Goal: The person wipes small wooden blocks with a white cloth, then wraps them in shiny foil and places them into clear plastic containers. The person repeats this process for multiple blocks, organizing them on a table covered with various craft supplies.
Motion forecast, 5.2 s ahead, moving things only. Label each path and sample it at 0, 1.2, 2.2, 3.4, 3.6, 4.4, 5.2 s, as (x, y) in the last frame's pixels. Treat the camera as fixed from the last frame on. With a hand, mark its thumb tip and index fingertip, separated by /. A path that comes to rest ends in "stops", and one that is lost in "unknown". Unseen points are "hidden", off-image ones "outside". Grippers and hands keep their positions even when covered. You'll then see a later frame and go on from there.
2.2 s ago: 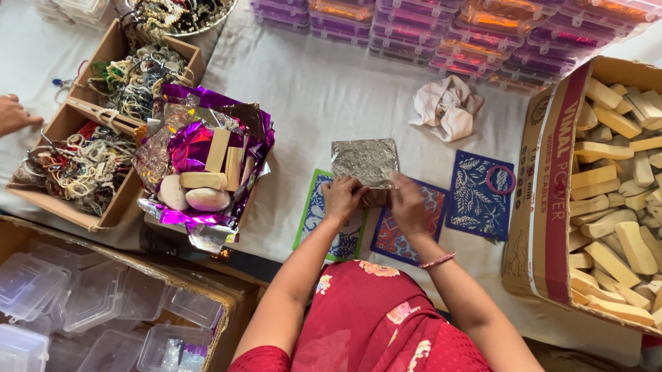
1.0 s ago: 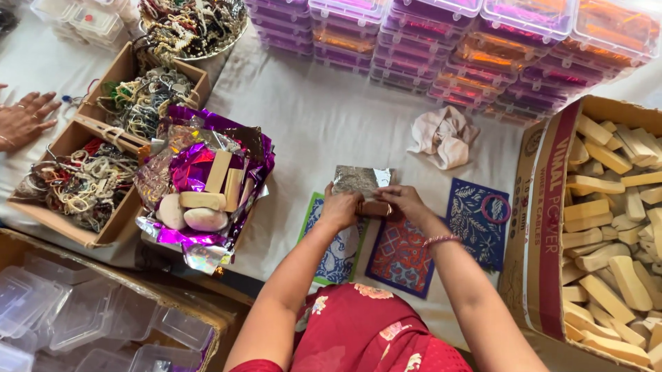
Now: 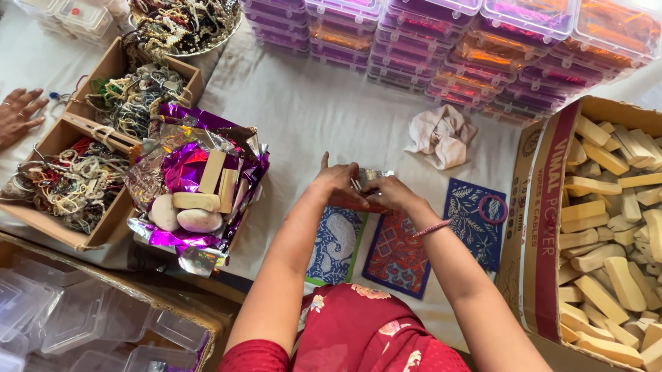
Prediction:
copper and silver foil wrapper: (364, 192) (364, 199) (362, 198) (358, 205) stops
left hand: (365, 209)/(354, 177) (360, 195)/(355, 175) (350, 193)/(346, 190) (346, 195)/(345, 193) (336, 198)/(336, 198) (352, 208)/(359, 198) (350, 212)/(354, 208)
right hand: (368, 200)/(364, 190) (368, 200)/(368, 188) (384, 188)/(387, 174) (368, 223)/(376, 202) (372, 221)/(376, 202) (374, 215)/(366, 199) (369, 215)/(363, 199)

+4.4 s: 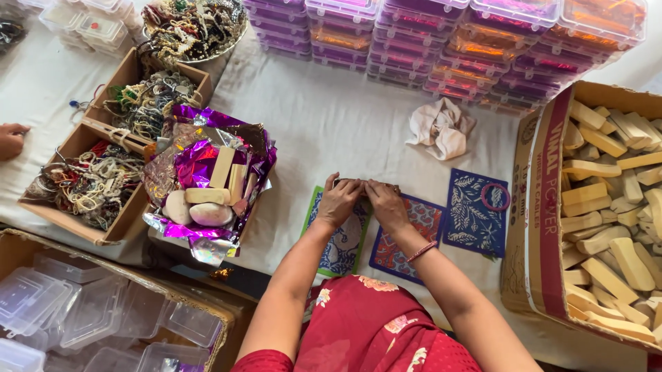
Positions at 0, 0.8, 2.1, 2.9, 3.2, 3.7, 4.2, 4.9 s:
copper and silver foil wrapper: (365, 188) (361, 187) (357, 185) (383, 176) (408, 178) (417, 197) (429, 172) (380, 180)
clear hinged plastic container: (173, 361) (173, 361) (177, 355) (166, 248) (340, 217) (379, 180) (374, 201) (349, 192)
left hand: (354, 193)/(361, 182) (353, 195)/(356, 192) (171, 350)/outside (146, 271)/(118, 253) (339, 195)/(327, 167) (384, 201)/(362, 156) (364, 217)/(345, 180) (369, 233)/(366, 221)
right hand: (376, 198)/(367, 183) (370, 199)/(364, 184) (373, 194)/(368, 182) (390, 190)/(393, 174) (410, 192)/(415, 178) (423, 211)/(420, 202) (430, 184)/(429, 174) (388, 192)/(390, 176)

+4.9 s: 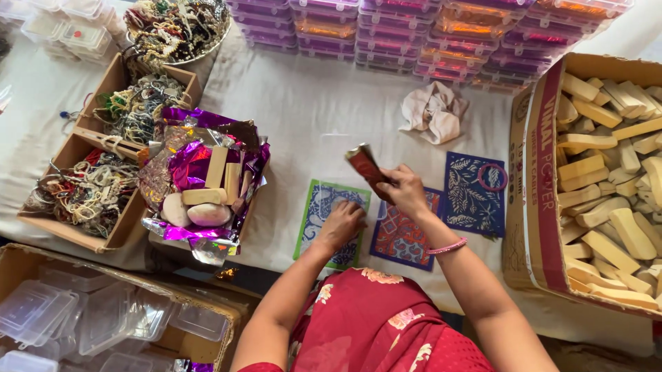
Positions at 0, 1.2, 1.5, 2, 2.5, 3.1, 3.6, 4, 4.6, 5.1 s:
copper and silver foil wrapper: (371, 173) (348, 200) (347, 195) (344, 191) (348, 175) (378, 99) (382, 94) stops
clear hinged plastic container: (341, 186) (348, 186) (348, 186) (348, 186) (347, 168) (379, 96) (382, 90) stops
left hand: (364, 226)/(360, 214) (337, 201)/(335, 191) (331, 191)/(333, 188) (326, 183)/(326, 177) (326, 189)/(307, 163) (334, 196)/(322, 181) (338, 189)/(331, 178) (336, 189)/(328, 176) (333, 198)/(320, 180) (334, 199)/(322, 178)
right hand: (379, 184)/(381, 167) (364, 205)/(364, 192) (360, 193)/(359, 186) (356, 203)/(356, 188) (367, 207)/(364, 205) (381, 129)/(382, 125) (439, 149)/(448, 130) (583, 200)/(602, 190) outside (567, 201)/(564, 191)

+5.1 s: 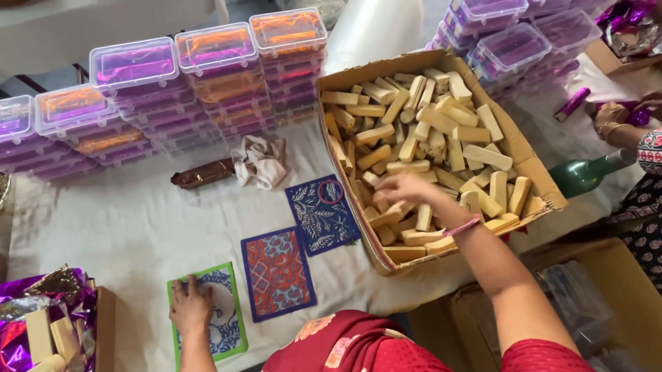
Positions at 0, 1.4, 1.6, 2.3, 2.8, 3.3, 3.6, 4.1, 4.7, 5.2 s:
white cloth: (260, 161) (260, 161) (260, 161) (260, 161) (260, 161) (261, 162) (257, 186) (232, 241) (248, 259) (218, 270)
small wooden block: hidden hidden hidden (384, 148) (237, 263) (223, 267) (213, 275) (217, 248) (207, 269) (185, 282)
small wooden block: hidden hidden hidden hidden (279, 276) (266, 289) (258, 299) stops
left hand: (209, 286)/(188, 272) (206, 286)/(185, 273) (208, 284)/(187, 270) (224, 285)/(198, 272) (223, 251)/(238, 249) (233, 265)/(212, 250) (207, 255)/(207, 250) (219, 240)/(229, 233) (231, 272)/(216, 246) (203, 278)/(195, 269)
right hand: (377, 198)/(379, 187) (417, 134)/(422, 128) (424, 136)/(435, 115) (383, 159)/(386, 141) (232, 267)/(230, 246) (249, 202)/(252, 181) (248, 220)/(253, 216) (232, 258)/(230, 248) (241, 254)/(235, 246) (236, 230)/(225, 211)

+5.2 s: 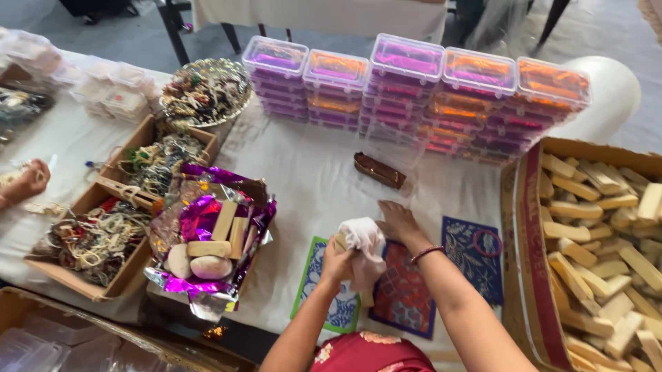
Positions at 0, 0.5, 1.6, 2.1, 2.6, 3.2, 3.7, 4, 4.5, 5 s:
white cloth: (363, 248) (359, 228) (359, 245) (371, 251) (388, 229) (379, 246) (392, 235) (394, 234) (382, 261) (395, 240)
small wooden block: (339, 243) hidden hidden hidden (369, 262) (371, 250) (373, 240) (374, 261) stops
left hand: (356, 248)/(350, 236) (357, 223)/(348, 210) (326, 230)/(366, 231) (338, 228)/(373, 227) (372, 241)/(380, 237) (351, 228)/(387, 237) (382, 241)/(387, 231) (378, 239)/(389, 238) (381, 243)/(386, 229) (378, 244)/(389, 242)
right hand: (381, 222)/(380, 200) (360, 227)/(357, 217) (361, 268)/(356, 255) (362, 277)/(362, 265) (388, 242)/(386, 229) (378, 261)/(380, 255) (392, 252)/(392, 243) (394, 246)/(395, 236) (375, 289)/(372, 281) (390, 251)/(395, 237)

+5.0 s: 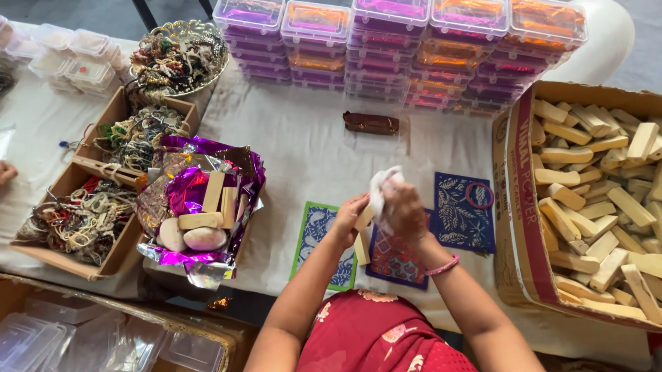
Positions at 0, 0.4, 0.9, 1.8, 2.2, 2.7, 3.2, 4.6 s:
white cloth: (385, 190) (394, 178) (370, 194) (361, 213) (371, 194) (392, 185) (386, 200) (376, 210)
small wooden block: (365, 216) (367, 204) hidden hidden hidden (338, 214) hidden hidden
small wooden block: (362, 249) (362, 249) (362, 249) (367, 192) (369, 200) (372, 209) (367, 201) hidden
left hand: (369, 198)/(380, 196) (364, 190)/(373, 186) (359, 195)/(371, 195) (353, 196)/(373, 197) (357, 192)/(372, 185) (372, 198)/(382, 193) (369, 196)/(382, 201) (365, 191)/(378, 187)
right hand: (381, 201)/(384, 187) (392, 196)/(389, 184) (371, 215)/(364, 208) (346, 235)/(350, 209) (360, 223)/(354, 203) (381, 205)/(382, 186) (385, 201)/(386, 185) (360, 239)/(360, 216)

